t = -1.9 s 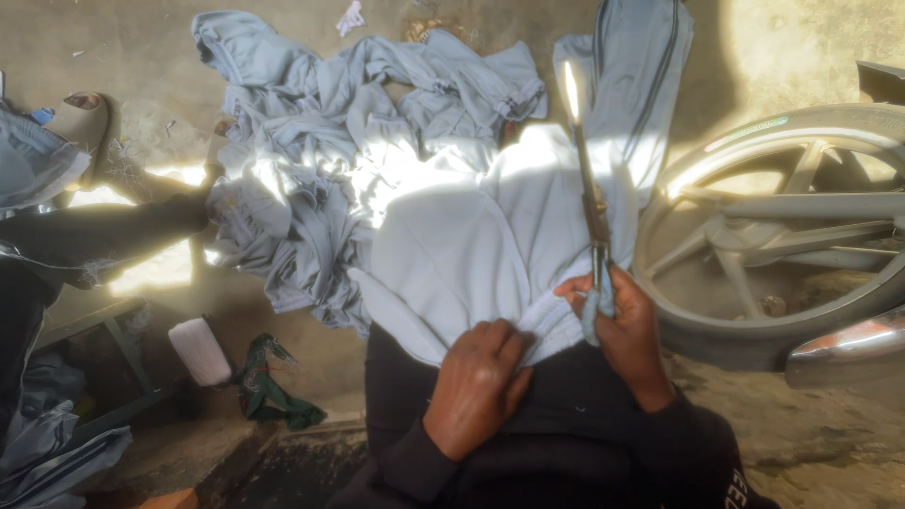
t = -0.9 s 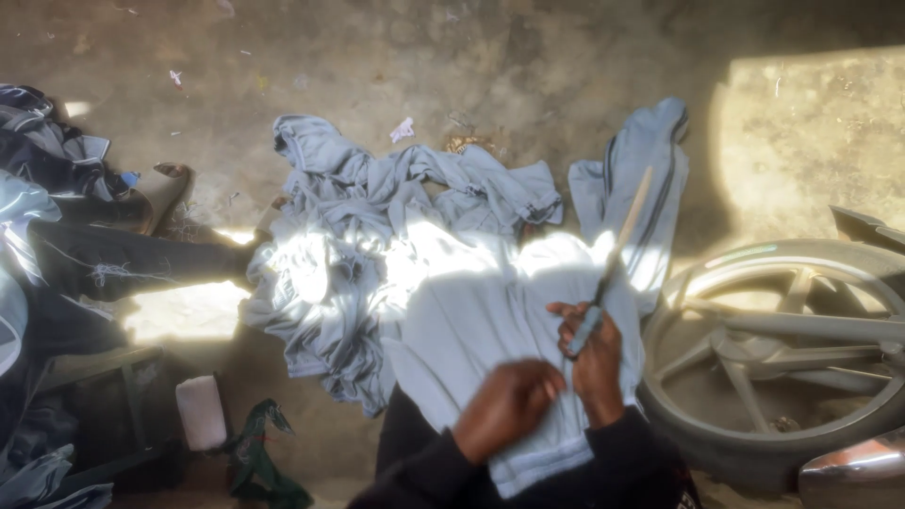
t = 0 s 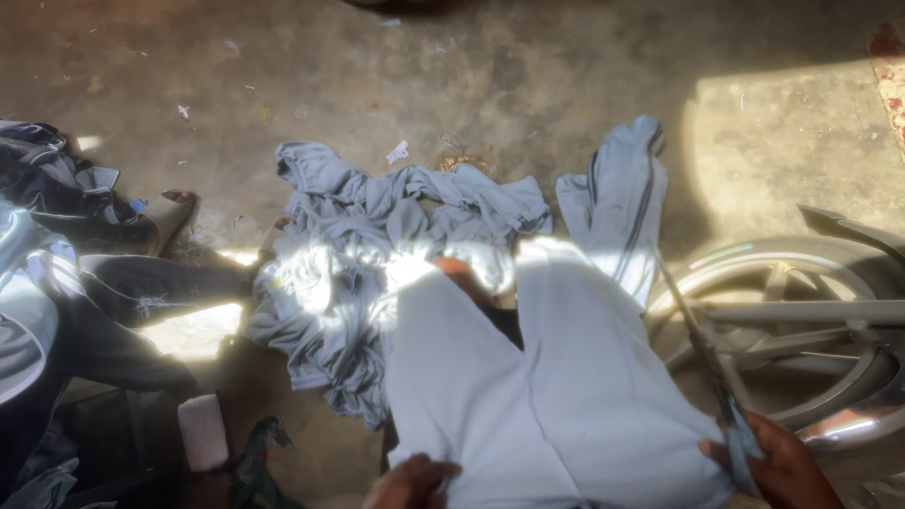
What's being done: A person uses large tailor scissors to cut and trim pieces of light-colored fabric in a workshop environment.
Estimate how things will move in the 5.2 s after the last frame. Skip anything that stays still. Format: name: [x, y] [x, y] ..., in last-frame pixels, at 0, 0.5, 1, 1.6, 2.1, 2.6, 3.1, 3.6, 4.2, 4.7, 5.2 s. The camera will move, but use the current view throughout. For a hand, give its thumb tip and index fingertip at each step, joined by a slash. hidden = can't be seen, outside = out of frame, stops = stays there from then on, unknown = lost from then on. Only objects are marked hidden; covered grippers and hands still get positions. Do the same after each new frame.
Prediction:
large tailor scissors: [710, 368] [600, 301] [583, 317] [575, 312] [565, 295] [500, 304] [579, 340] [565, 349] [615, 316] [618, 302] [763, 310]
light blue trousers: [537, 396] [532, 418] [521, 410] [518, 405] [513, 395] [526, 372] [541, 396] [539, 396] [526, 377] [526, 384] [542, 388]
left hand: [441, 487]/[457, 470] [526, 373]/[511, 373] [350, 272]/[350, 271] [396, 243]/[401, 248] [473, 329]/[468, 341] [508, 385]/[502, 359] [451, 435]/[443, 408] [455, 294]/[416, 253] [496, 284]/[488, 270] [570, 333]/[587, 351] [498, 266]/[496, 267]
right hand: [703, 453]/[730, 445] [582, 374]/[596, 367] [573, 386]/[578, 378] [570, 381]/[569, 372] [563, 367]/[568, 359] [520, 376]/[510, 348] [574, 419]/[584, 409] [561, 427]/[572, 411] [590, 374]/[598, 372] [614, 374]/[612, 359] [696, 407]/[719, 411]

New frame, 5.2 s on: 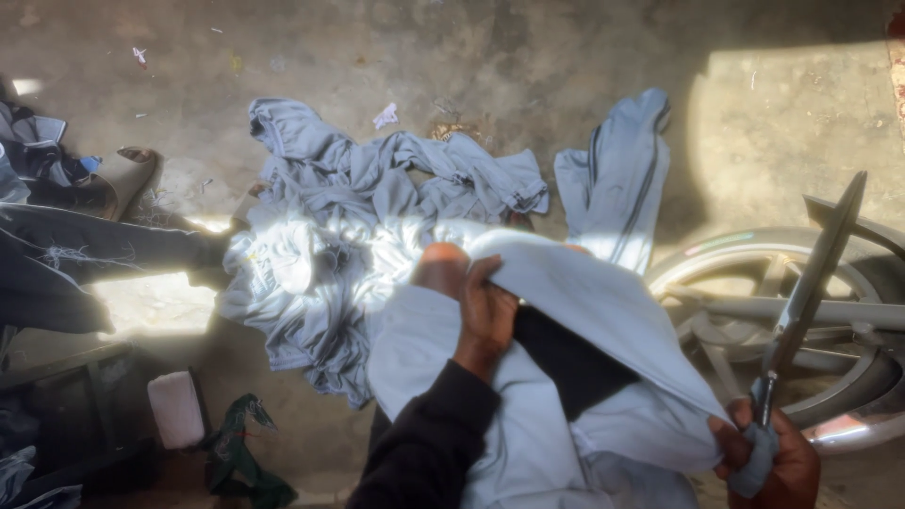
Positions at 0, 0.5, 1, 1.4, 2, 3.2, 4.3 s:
large tailor scissors: [792, 325] [721, 325] [531, 270] [525, 275] [544, 291] [537, 417] [490, 352]
light blue trousers: [544, 396] [536, 379] [501, 376] [509, 382] [485, 382] [504, 375] [498, 379]
left hand: [499, 258]/[496, 259] [425, 303]/[388, 275] [353, 336]/[350, 315] [471, 322]/[463, 325] [390, 355]/[391, 346] [393, 349]/[396, 351] [368, 344]/[340, 319]
right hand: [709, 423]/[733, 429] [694, 408]/[709, 406] [537, 342]/[544, 335] [532, 348]/[539, 343] [528, 401]/[518, 331] [577, 428]/[587, 466] [547, 440]/[540, 424]

